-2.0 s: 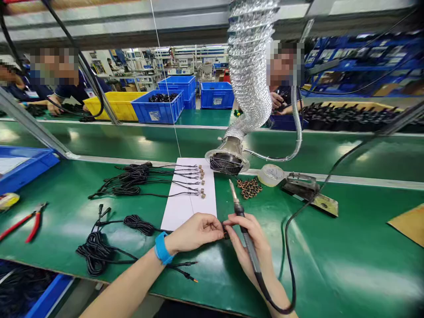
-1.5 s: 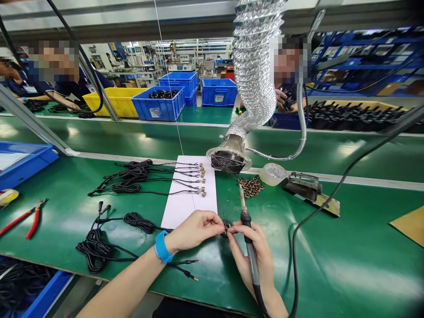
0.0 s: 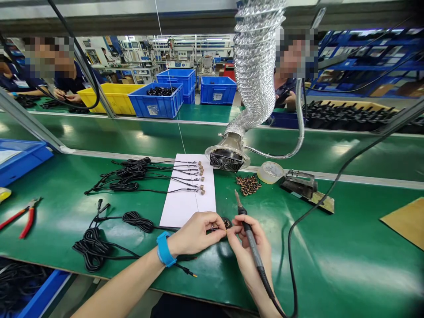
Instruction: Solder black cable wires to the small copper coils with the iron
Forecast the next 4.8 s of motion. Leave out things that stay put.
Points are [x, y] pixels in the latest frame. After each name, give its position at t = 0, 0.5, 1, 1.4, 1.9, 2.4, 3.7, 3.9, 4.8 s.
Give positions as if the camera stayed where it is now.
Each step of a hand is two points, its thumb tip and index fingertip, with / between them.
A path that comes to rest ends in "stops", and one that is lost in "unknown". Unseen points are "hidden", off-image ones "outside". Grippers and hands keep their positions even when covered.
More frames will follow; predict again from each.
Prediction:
soldering iron: [250, 237] [239, 236] [249, 238] [245, 238] [247, 237] [241, 243] [276, 245] [279, 245] [241, 226]
bundled black cable: [139, 221] [139, 221] [141, 220] [143, 219] stops
thin silver solder wire: [177, 113] [178, 113] [177, 116] [180, 119] [179, 120] stops
left hand: [226, 233]/[225, 236] [224, 235]/[222, 238] [227, 231]/[224, 235] [230, 230]/[222, 237] [227, 231]/[222, 237] [228, 230]/[224, 235] [226, 218]/[223, 223] stops
right hand: [231, 228]/[237, 219] [227, 225]/[225, 212] [233, 229]/[235, 219] [232, 230]/[231, 220] [231, 231]/[231, 221] [232, 235]/[225, 223] [258, 231]/[248, 229] [263, 231]/[253, 228] [231, 217]/[226, 203]

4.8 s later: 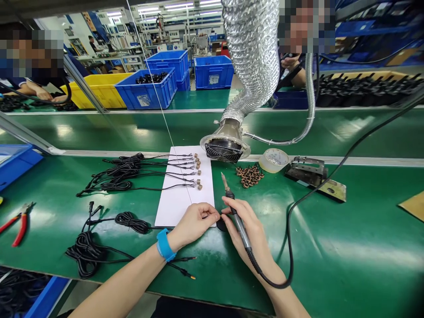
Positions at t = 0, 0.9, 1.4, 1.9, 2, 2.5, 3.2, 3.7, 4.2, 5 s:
soldering iron: [240, 225] [236, 229] [281, 252] [274, 252] [275, 252] [277, 251] [279, 250] [280, 250] [255, 239] [236, 233]
right hand: [229, 215]/[223, 200] [229, 220]/[223, 205] [265, 236]/[255, 234] [257, 235]/[248, 235] [258, 234]/[249, 234] [261, 234]/[251, 234] [262, 233]/[253, 233] [264, 233]/[254, 232] [240, 224]/[238, 213] [228, 222]/[223, 208]

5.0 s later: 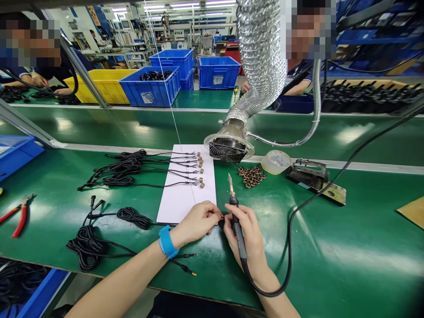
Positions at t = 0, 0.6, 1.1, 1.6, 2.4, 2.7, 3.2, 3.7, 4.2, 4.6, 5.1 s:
soldering iron: [238, 231] [240, 234] [283, 272] [279, 271] [282, 271] [281, 271] [281, 270] [285, 269] [287, 270] [285, 266] [251, 242]
right hand: [230, 220]/[226, 206] [232, 222]/[229, 207] [266, 254]/[259, 248] [261, 251]/[254, 246] [264, 250]/[257, 245] [263, 250]/[256, 244] [262, 249]/[255, 244] [268, 249]/[259, 244] [271, 249]/[261, 243] [268, 246]/[262, 240] [242, 231]/[241, 213]

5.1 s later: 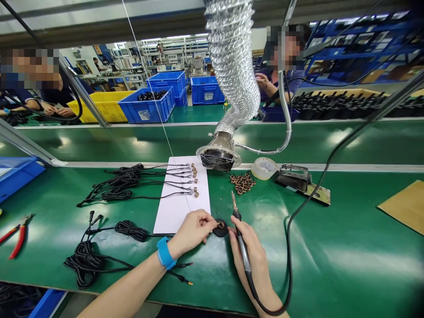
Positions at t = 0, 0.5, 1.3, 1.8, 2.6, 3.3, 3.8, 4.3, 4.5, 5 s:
soldering iron: [242, 246] [235, 238] [242, 234] [243, 235] [244, 237] [244, 239] [244, 241] stops
small copper coil: [221, 225] [221, 225] [222, 221] [227, 221] [228, 222] [228, 224] stops
thin silver solder wire: [163, 124] [156, 116] [156, 115] [152, 115] [148, 116] [153, 118] [155, 119] [154, 120] [154, 120] [152, 127]
left hand: [218, 222]/[215, 229] [220, 230]/[221, 224] [225, 227]/[226, 219] [220, 219]/[222, 223] [222, 226]/[223, 225] [218, 224]/[219, 230] [220, 226]/[219, 228] [222, 226]/[220, 227] [222, 227]/[217, 227] [219, 217]/[216, 221]
right hand: [234, 236]/[232, 219] [229, 236]/[228, 216] [229, 226]/[229, 210] [229, 227]/[232, 217] unknown

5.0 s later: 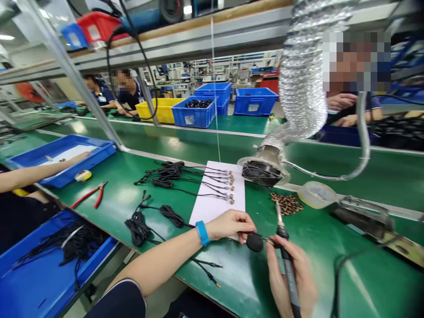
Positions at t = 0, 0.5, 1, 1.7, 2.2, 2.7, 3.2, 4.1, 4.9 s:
soldering iron: [288, 265] [290, 261] [280, 247] [232, 213] [233, 216] [235, 213] [236, 214] [337, 253] [348, 243]
bundled black cable: [172, 216] [169, 220] [162, 201] [163, 182] [161, 184] [162, 183] [162, 183] [165, 184] [173, 185]
small copper coil: [270, 241] [273, 242] [266, 230] [229, 204] [229, 205] [230, 203] [231, 202] [232, 207] [232, 207]
thin silver solder wire: [217, 133] [193, 131] [178, 129] [172, 126] [203, 138] [215, 136] stops
left hand: [260, 227]/[254, 231] [192, 213]/[189, 207] [164, 203]/[165, 198] [161, 179]/[164, 176] [202, 194]/[203, 196] [210, 197]/[210, 197] [213, 195]/[209, 198] [221, 196]/[217, 201] [285, 215]/[278, 214]
right hand: [268, 245]/[275, 237] [269, 246]/[278, 237] [261, 234]/[267, 223] [236, 211]/[226, 198] [235, 211]/[227, 198] [235, 209]/[230, 197] [235, 208]/[231, 197] [315, 227]/[309, 219] [337, 221]/[331, 215]

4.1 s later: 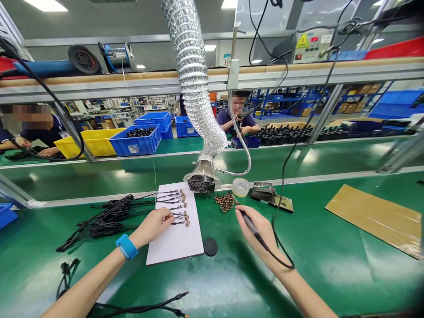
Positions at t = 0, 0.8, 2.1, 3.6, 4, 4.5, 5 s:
soldering iron: [252, 226] [260, 215] [260, 215] [260, 214] [270, 206] stops
bundled black cable: [106, 231] [119, 226] stops
small copper coil: hidden hidden [228, 217] [213, 242] stops
left hand: [174, 218]/[172, 224] [227, 212]/[223, 214] [228, 223]/[230, 217] [214, 248]/[212, 246] [212, 245]/[207, 248] [208, 240]/[205, 248] [214, 233]/[207, 241]
right hand: [238, 213]/[234, 209] [251, 203]/[249, 200] [252, 202]/[249, 200] [251, 203]/[249, 200] [266, 198]/[264, 191] stops

